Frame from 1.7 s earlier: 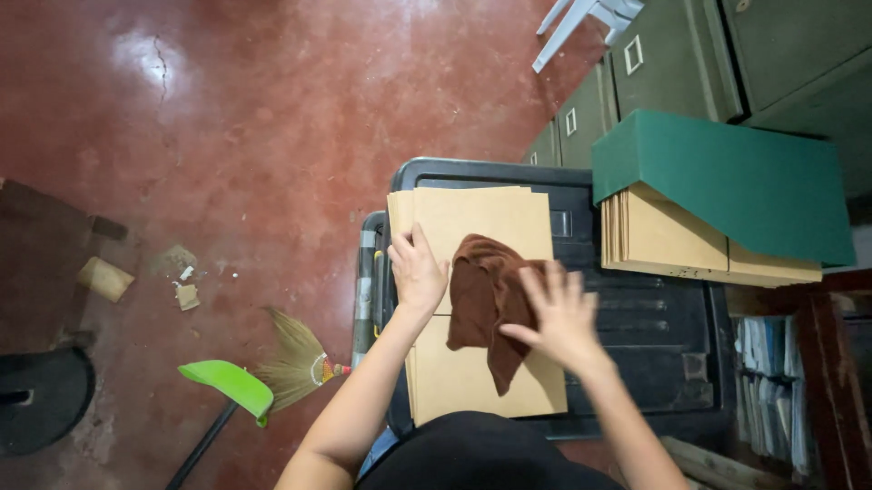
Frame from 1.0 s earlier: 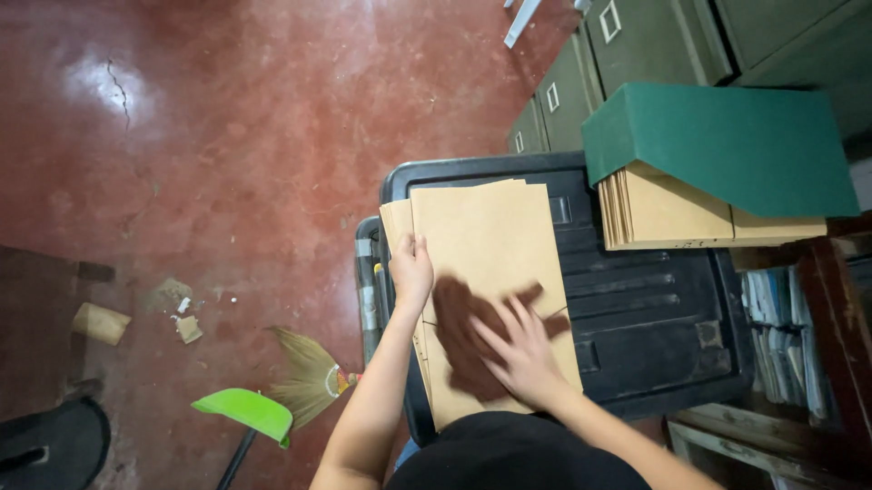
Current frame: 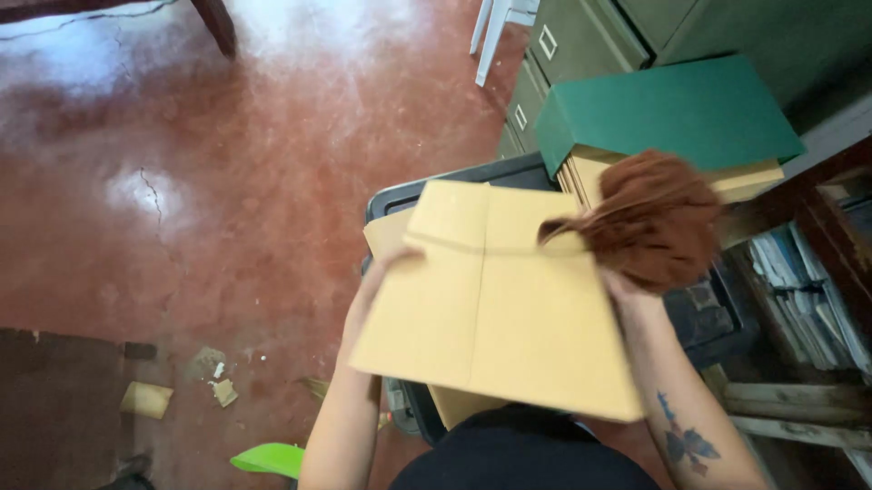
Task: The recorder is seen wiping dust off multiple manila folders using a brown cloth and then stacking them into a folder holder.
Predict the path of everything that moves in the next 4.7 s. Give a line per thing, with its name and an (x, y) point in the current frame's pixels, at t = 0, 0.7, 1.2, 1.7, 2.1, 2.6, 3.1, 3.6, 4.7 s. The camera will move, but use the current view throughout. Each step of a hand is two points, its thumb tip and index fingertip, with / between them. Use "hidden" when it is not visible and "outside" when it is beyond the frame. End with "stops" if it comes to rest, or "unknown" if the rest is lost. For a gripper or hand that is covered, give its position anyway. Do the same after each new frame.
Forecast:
brown cloth: (654, 220) (493, 250) (461, 241) (477, 378) (559, 336) (560, 357) (560, 357) (560, 357) (510, 295)
manila folder with black cord: (497, 297) (484, 299) (481, 301) (482, 291) (433, 254) (598, 232) (654, 251) (641, 206) (635, 193)
left hand: (418, 266)/(416, 257) (441, 276)/(430, 263) (434, 272)/(419, 265) (427, 279)/(425, 268) (402, 285)/(400, 280) (591, 311)/(557, 299) (596, 292)/(577, 285) (623, 245)/(579, 218) (422, 326)/(386, 323)
right hand: (610, 249)/(607, 205) (482, 248)/(489, 222) (450, 234)/(451, 220) (495, 400)/(474, 374) (563, 342)/(573, 309) (695, 308)/(680, 286) (711, 311)/(709, 297) (734, 191)/(754, 209) (531, 327)/(526, 292)

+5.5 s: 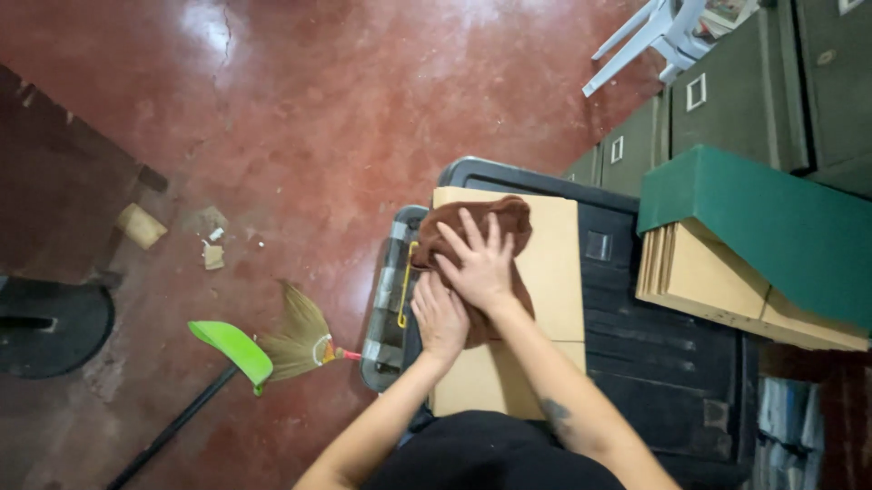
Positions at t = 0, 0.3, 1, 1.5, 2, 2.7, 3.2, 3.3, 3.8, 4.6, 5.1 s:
brown cloth: (474, 252) (552, 252) (571, 368) (772, 325) (558, 282) (506, 232) (581, 285) (560, 327) (547, 390) (655, 429) (655, 429)
manila folder with black cord: (511, 306) (511, 306) (547, 319) (633, 352) (515, 317) (509, 321) (519, 316) (517, 318) (504, 311) (761, 348) (721, 364)
left hand: (453, 292)/(438, 270) (464, 283)/(452, 262) (492, 290)/(476, 289) (528, 256)/(518, 214) (478, 245)/(479, 246) (479, 255)/(471, 242) (483, 253)/(472, 237) (480, 253)/(470, 239) (475, 252)/(465, 248) (639, 350)/(629, 329) (639, 368)/(627, 348)
right hand: (441, 257)/(442, 225) (533, 248)/(552, 220) (594, 362)/(611, 348) (800, 315)/(792, 339) (538, 282)/(545, 264) (471, 240)/(480, 214) (558, 305)/(564, 275) (535, 357)/(538, 327) (539, 436)/(533, 401) (755, 452)/(753, 420) (734, 442)/(738, 424)

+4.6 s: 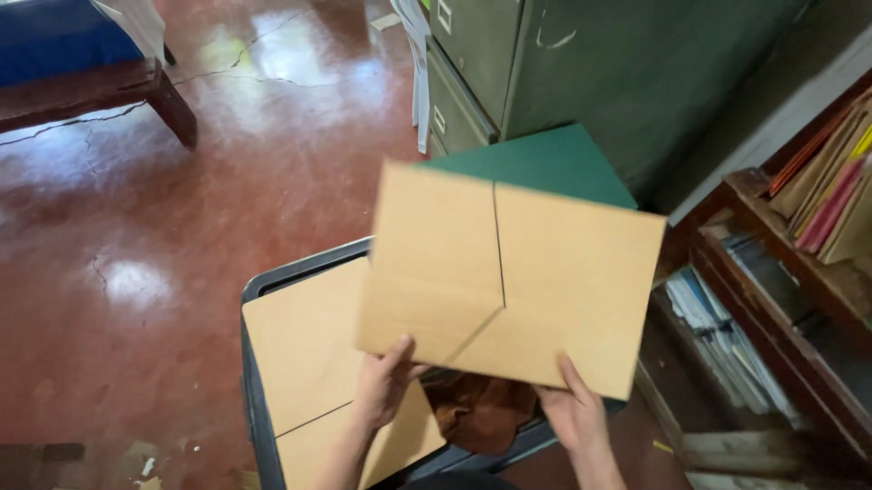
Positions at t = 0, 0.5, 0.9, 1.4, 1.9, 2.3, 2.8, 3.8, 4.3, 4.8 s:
brown cloth: (480, 411) (480, 411) (480, 411) (480, 411) (470, 364) (348, 350) (336, 303) (332, 433) (382, 417) (411, 350)
manila folder with black cord: (507, 279) (531, 302) (519, 249) (503, 242) (490, 241) stops
manila folder with black cord: (320, 374) (320, 374) (320, 374) (320, 374) (320, 374) (320, 374) (340, 358) (347, 348) (342, 360) (345, 358)
left hand: (414, 341)/(413, 327) (450, 351)/(446, 339) (486, 302)/(443, 260) (461, 275)/(431, 249) (310, 360)/(269, 363) (310, 361)/(276, 363) (309, 343)/(308, 333) (312, 345)/(308, 335) (307, 343)/(296, 337) (306, 339)/(296, 333)
right hand: (562, 360)/(560, 333) (591, 356)/(594, 339) (606, 240)/(626, 263) (563, 228)/(595, 233) (482, 385)/(467, 367) (380, 350)/(383, 325) (355, 320)/(351, 296) (368, 474)/(336, 452) (412, 453)/(384, 421) (426, 365)/(425, 333)

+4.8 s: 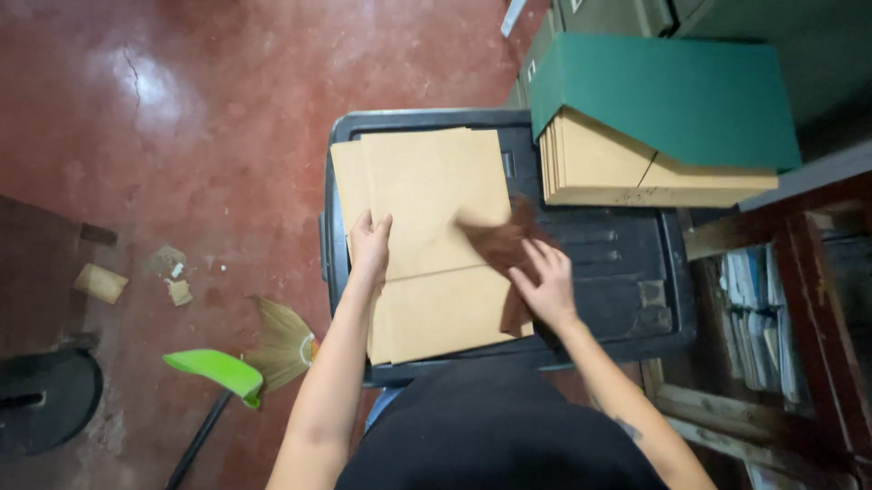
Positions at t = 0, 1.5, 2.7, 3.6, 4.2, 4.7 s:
brown cloth: (512, 256) (422, 155) (463, 203) (684, 246) stops
manila folder with black cord: (443, 245) (416, 220) (424, 231) (510, 159) outside (867, 201)
left hand: (390, 212)/(375, 203) (363, 199)/(355, 203) (370, 192)/(353, 201) (356, 182)/(363, 197) (631, 228)/(604, 214) (588, 254)/(581, 246)
right hand: (509, 274)/(518, 242) (425, 199)/(424, 158) (448, 242)/(445, 215) (609, 277)/(586, 243) (713, 334)/(743, 314) (685, 280)/(699, 278)

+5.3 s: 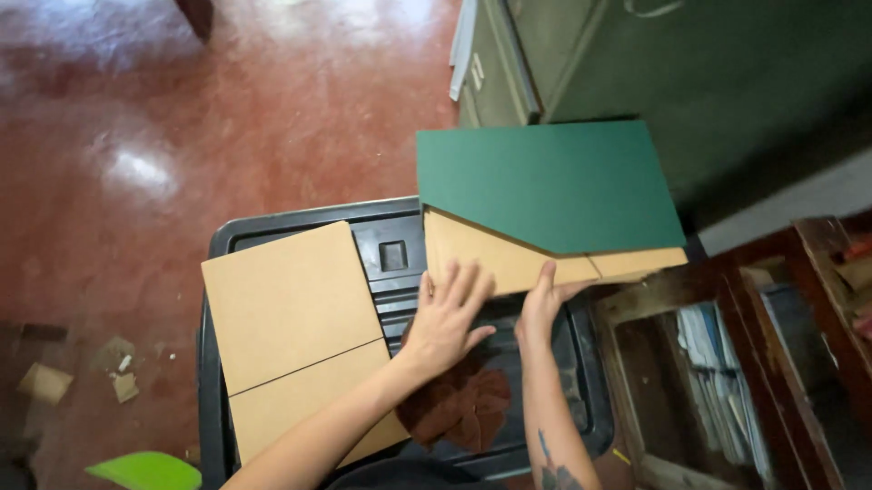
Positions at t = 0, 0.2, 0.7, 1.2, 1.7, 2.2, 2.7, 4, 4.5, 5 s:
brown cloth: (461, 402) (461, 402) (379, 383) (156, 373) (96, 320) (181, 279) (180, 264) (325, 222) (370, 311) (314, 262)
manila folder with black cord: (525, 261) (525, 260) (553, 229) stops
manila folder with black cord: (300, 340) (300, 340) (300, 340) (300, 340) (295, 323) (314, 318) (313, 323) (242, 283) (278, 322) (289, 322)
left hand: (493, 326)/(488, 278) (468, 291)/(483, 259) (269, 343)/(235, 325) (279, 341)/(245, 338) (261, 306)/(259, 295) (273, 304)/(278, 290) (268, 296)/(265, 287) (53, 269)/(177, 212) (245, 306)/(250, 284) (261, 282)/(255, 288)
right hand: (543, 257)/(584, 273) (543, 261)/(589, 271) (436, 415)/(442, 378) (422, 284)/(417, 252) (372, 307)/(368, 269) (295, 305)/(281, 277) (267, 296)/(250, 269) (429, 255)/(419, 226) (409, 297)/(395, 266) (303, 295)/(301, 257)

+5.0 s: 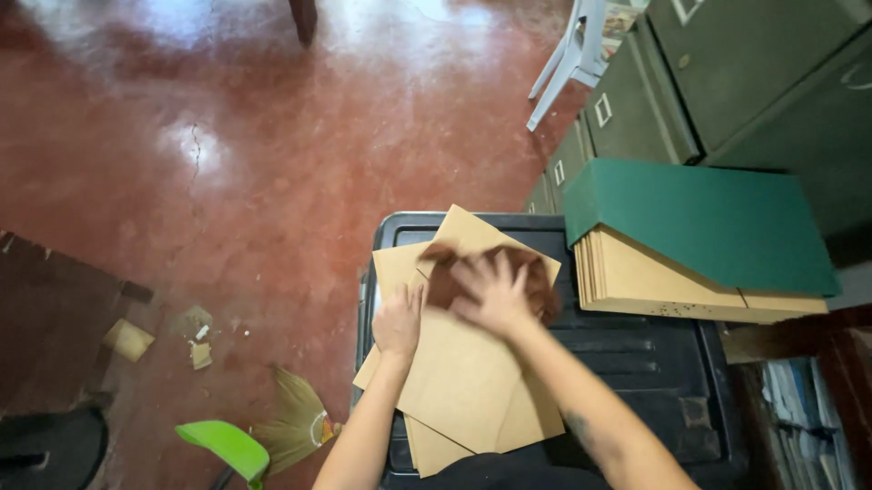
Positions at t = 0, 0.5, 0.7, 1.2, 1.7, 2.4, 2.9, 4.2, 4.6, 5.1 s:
brown cloth: (493, 280) (482, 251) (526, 267) (529, 388) (586, 425) (586, 425) (586, 425) (550, 369) (591, 332) (479, 336)
manila folder with black cord: (456, 333) (455, 327) (460, 330) (454, 319) (556, 297) (714, 360) (726, 332) (679, 282) stops
manila folder with black cord: (531, 408) (531, 408) (531, 408) (531, 408) (531, 408) (531, 408) (531, 408) (531, 408) (474, 353) (477, 324)
left hand: (419, 290)/(406, 295) (420, 287)/(404, 296) (420, 284)/(405, 291) (396, 284)/(389, 296) (430, 275)/(421, 287) (596, 361)/(571, 343) (596, 318)/(593, 306) (417, 314)/(379, 306) (426, 294)/(406, 288) (433, 290)/(426, 280)
right hand: (455, 308)/(456, 272) (448, 279)/(443, 248) (485, 290)/(481, 263) (504, 426)/(498, 390) (621, 409)/(629, 369) (738, 425)/(734, 412) (734, 380)/(760, 390) (564, 396)/(557, 379) (631, 312)/(636, 286) (437, 353)/(428, 313)

